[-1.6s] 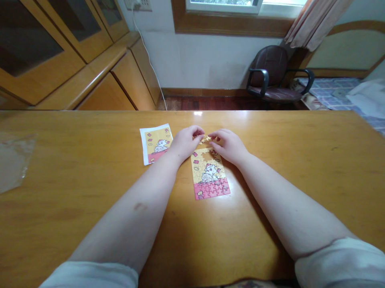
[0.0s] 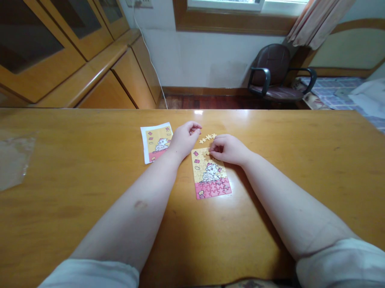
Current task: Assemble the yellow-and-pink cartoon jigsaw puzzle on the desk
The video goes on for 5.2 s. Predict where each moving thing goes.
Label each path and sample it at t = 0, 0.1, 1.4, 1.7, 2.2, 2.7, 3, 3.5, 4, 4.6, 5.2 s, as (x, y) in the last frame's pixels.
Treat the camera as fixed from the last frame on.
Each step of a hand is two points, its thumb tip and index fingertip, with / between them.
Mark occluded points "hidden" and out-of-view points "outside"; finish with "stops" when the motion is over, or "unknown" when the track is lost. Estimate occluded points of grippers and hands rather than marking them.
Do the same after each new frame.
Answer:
left hand: (198, 131)/(200, 130) (198, 131)/(200, 130) (198, 132)/(202, 130) (198, 132)/(201, 131) (198, 132)/(202, 131) (199, 132)/(202, 131) (199, 132)/(202, 131) (199, 132)/(202, 131) (199, 133)/(202, 133) (201, 140)/(201, 141) (209, 141)/(210, 134)
right hand: (213, 153)/(212, 155) (213, 153)/(212, 155) (208, 156)/(206, 157) (207, 155)/(205, 157) (209, 150)/(205, 150) (211, 154)/(205, 156) (211, 154)/(204, 157) (213, 148)/(207, 149) (216, 143)/(211, 144) (215, 140)/(212, 141) (211, 141)/(212, 142)

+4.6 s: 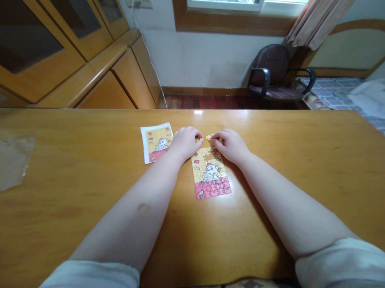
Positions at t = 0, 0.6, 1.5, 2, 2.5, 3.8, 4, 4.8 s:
yellow jigsaw piece: (199, 140) (210, 139) (211, 153) stops
left hand: (201, 140)/(201, 141) (209, 141)/(210, 134) (205, 136)/(208, 135) stops
right hand: (215, 140)/(212, 142) (211, 141)/(212, 142) (214, 156)/(216, 157) stops

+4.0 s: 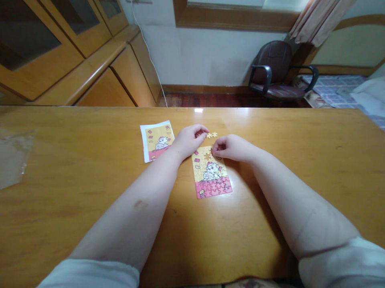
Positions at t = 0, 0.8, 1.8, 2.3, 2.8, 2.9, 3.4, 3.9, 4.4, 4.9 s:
yellow jigsaw piece: (214, 134) (214, 134) (214, 134) (214, 134) (214, 134) (214, 134) (217, 137) (219, 142) (220, 143) (221, 146)
left hand: (205, 135)/(208, 134) (205, 135)/(208, 135) (205, 137)/(208, 136) (209, 148)/(213, 141) (211, 152)/(215, 143) (212, 148)/(214, 141) (203, 134)/(206, 134) stops
right hand: (217, 155)/(214, 155) (216, 156)/(214, 155) (215, 156)/(214, 155) (214, 154)/(214, 153) (215, 153)/(216, 151) (217, 143)/(217, 144) (218, 138)/(216, 138) (221, 145)/(220, 143) (222, 145)/(220, 141) (221, 147)/(222, 146)

